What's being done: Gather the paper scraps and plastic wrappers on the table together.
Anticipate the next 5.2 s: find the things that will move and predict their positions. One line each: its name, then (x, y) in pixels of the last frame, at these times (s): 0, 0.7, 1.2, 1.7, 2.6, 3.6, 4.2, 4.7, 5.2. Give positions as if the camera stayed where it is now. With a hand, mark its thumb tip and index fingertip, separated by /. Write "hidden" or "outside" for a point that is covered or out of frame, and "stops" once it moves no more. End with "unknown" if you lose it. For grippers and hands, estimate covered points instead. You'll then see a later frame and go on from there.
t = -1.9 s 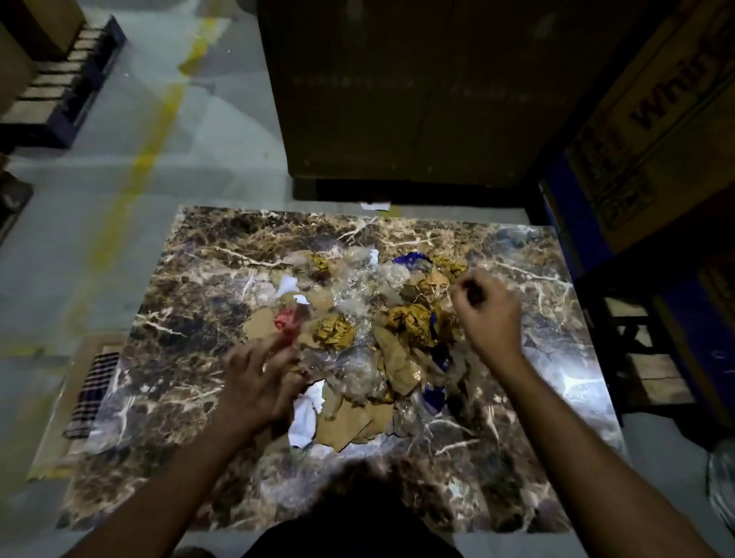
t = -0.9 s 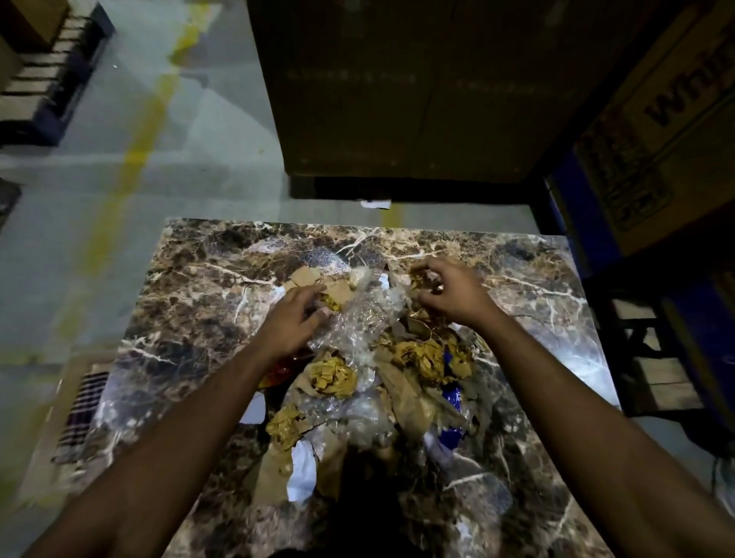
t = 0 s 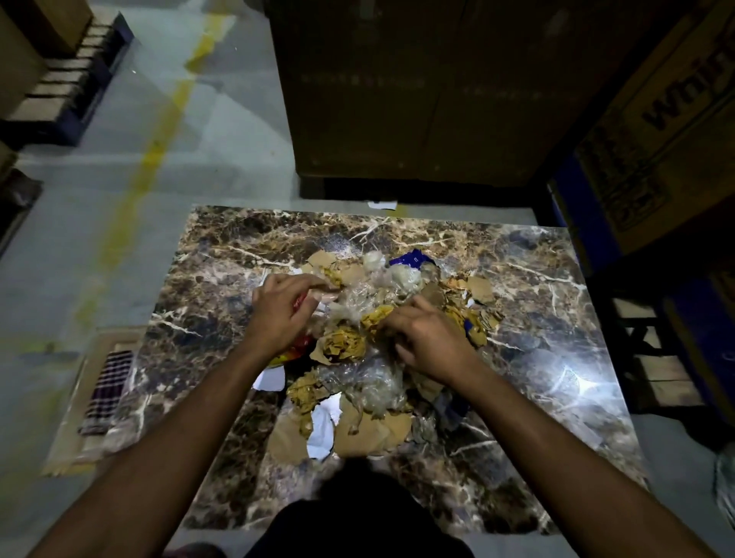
pile of paper scraps and plastic wrappers: (367, 351) (373, 351) (372, 350) (378, 348) (391, 342) (377, 348) (358, 354) (392, 367) (424, 366)
left hand: (315, 291)/(325, 282) (322, 422)/(292, 398) (318, 425)/(318, 413) (312, 397)/(321, 406) (415, 323)/(414, 292) (347, 322)/(362, 279) (325, 340)/(337, 311) (351, 352)/(354, 310) (376, 327)/(370, 301)
right hand: (391, 343)/(379, 326) (349, 445)/(403, 411) (333, 446)/(364, 424) (341, 440)/(358, 413) (415, 331)/(437, 302) (427, 322)/(435, 296) (389, 350)/(397, 322) (465, 372)/(475, 344) (506, 321)/(496, 314)

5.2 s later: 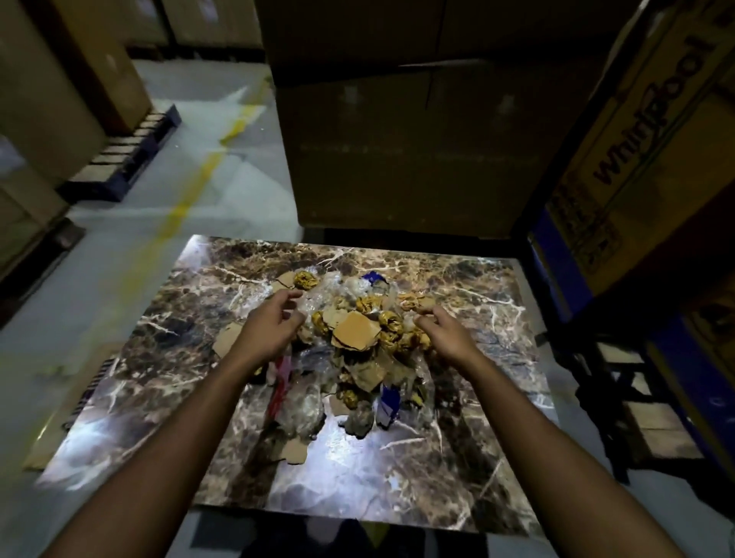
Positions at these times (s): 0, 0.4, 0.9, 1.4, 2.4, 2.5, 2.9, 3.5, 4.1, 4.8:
pile of paper scraps and plastic wrappers: (347, 351) (343, 344) (318, 341) (307, 345) (297, 345) (296, 345) (292, 345) (275, 341) (315, 335) (286, 341)
bunch of brown paper scraps: hidden hidden hidden hidden (353, 360) (353, 365) (358, 357) (400, 347) (412, 357) (394, 319)
left hand: (303, 312)/(303, 294) (300, 297)/(301, 303) (323, 315)/(325, 307) (326, 319)/(329, 305) (310, 345)/(289, 290) (304, 330)/(286, 289) (277, 367)/(281, 334) (323, 311)/(322, 276) (341, 352)/(366, 326) (338, 336)/(350, 296)
right hand: (418, 316)/(415, 313) (392, 298)/(394, 298) (361, 309)/(372, 301) (338, 327)/(354, 306) (332, 360)/(359, 323) (341, 359)/(357, 336) (371, 339)/(373, 322) (408, 335)/(412, 318) (420, 345)/(423, 328) (426, 314)/(434, 300)

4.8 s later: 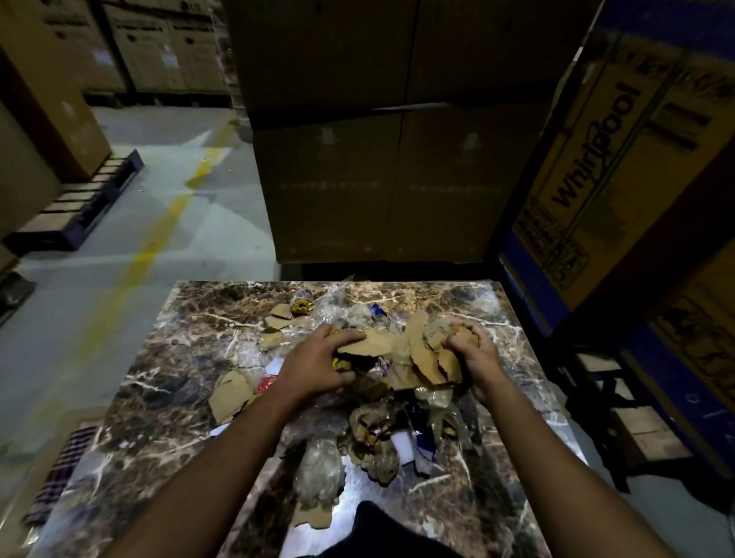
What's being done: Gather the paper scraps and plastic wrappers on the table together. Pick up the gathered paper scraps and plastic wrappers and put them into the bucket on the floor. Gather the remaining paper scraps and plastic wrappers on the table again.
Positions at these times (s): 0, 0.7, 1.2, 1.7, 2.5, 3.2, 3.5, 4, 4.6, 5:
bunch of brown paper scraps: (411, 351) (370, 328) (363, 315) (365, 322) (138, 492) outside outside outside outside hidden
left hand: (356, 375)/(365, 332) (356, 321)/(379, 325) (389, 324)/(381, 325) (383, 333)/(396, 332) (93, 500)/(142, 453) outside outside outside outside outside
right hand: (441, 343)/(448, 328) (389, 317)/(404, 304) (386, 314)/(388, 294) (379, 312)/(383, 296) (117, 506)/(120, 441) outside outside outside outside outside

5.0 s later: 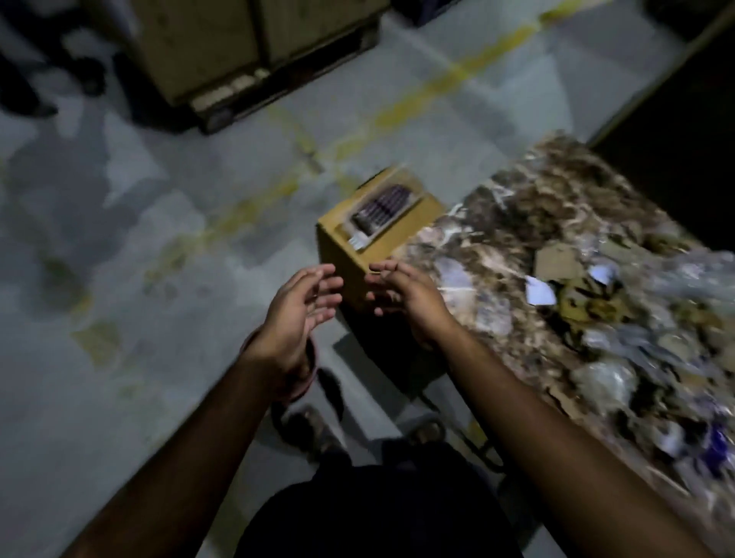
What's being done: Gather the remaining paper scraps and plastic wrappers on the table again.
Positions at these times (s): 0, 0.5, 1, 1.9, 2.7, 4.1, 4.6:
pile of paper scraps and plastic wrappers: (637, 339) (637, 339) (681, 351) (713, 335) outside outside outside
bunch of clear plastic wrappers and scraps: hidden hidden hidden (698, 356) (696, 337) outside outside
left hand: (318, 274)/(334, 273) (649, 343)/(634, 331) (628, 404)/(656, 334) (693, 366)/(670, 335) (690, 350)/(698, 332) outside/(719, 309) outside
right hand: (381, 275)/(371, 269) (704, 382)/(690, 360) (716, 443)/outside (684, 394)/outside (668, 357)/(708, 332) outside outside

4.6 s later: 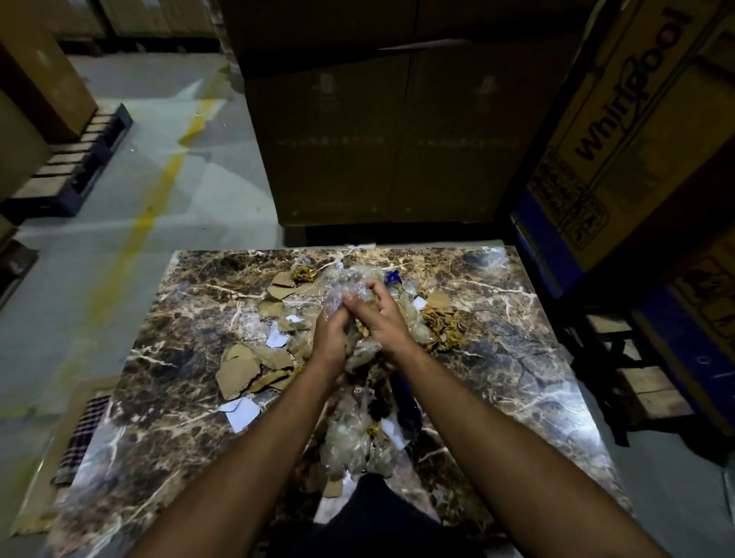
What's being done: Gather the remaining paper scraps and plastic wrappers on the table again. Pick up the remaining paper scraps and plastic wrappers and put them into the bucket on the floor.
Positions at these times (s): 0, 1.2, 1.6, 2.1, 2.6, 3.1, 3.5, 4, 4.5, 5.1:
bunch of clear plastic wrappers and scraps: (356, 322) (409, 343) (427, 352) (445, 369) (448, 372) (389, 322) (352, 324) (141, 499) outside outside
left hand: (347, 297)/(364, 300) (397, 320)/(394, 305) (381, 432)/(385, 377) (376, 405)/(383, 370) (383, 354)/(378, 341) (380, 307)/(375, 291) (347, 305)/(335, 299) (100, 493)/(119, 455) outside outside
right hand: (343, 295)/(349, 284) (402, 333)/(407, 298) (414, 338)/(426, 307) (437, 354)/(450, 330) (436, 355)/(452, 332) (386, 313)/(404, 294) (359, 296)/(346, 298) (106, 472)/(103, 477) outside outside

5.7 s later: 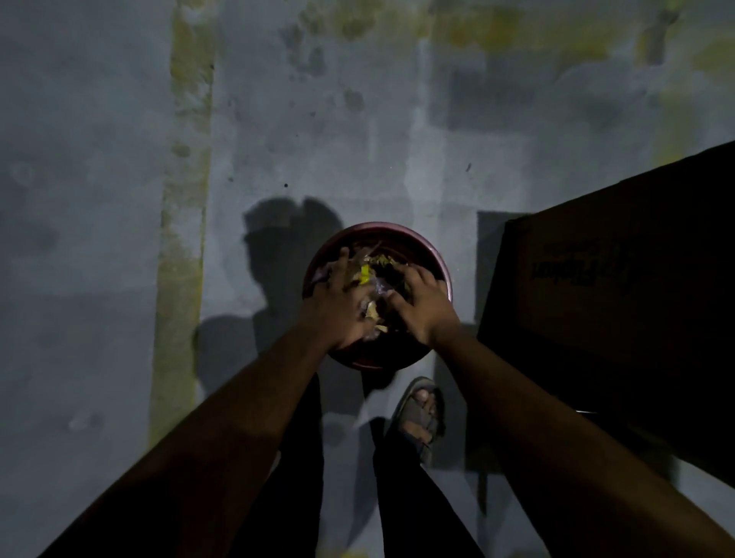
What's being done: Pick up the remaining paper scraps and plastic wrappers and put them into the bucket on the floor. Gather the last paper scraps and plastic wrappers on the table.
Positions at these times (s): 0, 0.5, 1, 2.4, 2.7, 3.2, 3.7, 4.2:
bunch of clear plastic wrappers and scraps: (372, 293) (383, 322) hidden hidden hidden hidden hidden hidden
left hand: (375, 325)/(374, 282) (358, 395)/(355, 327) unknown
right hand: (386, 289)/(397, 265) (409, 356)/(419, 300) unknown

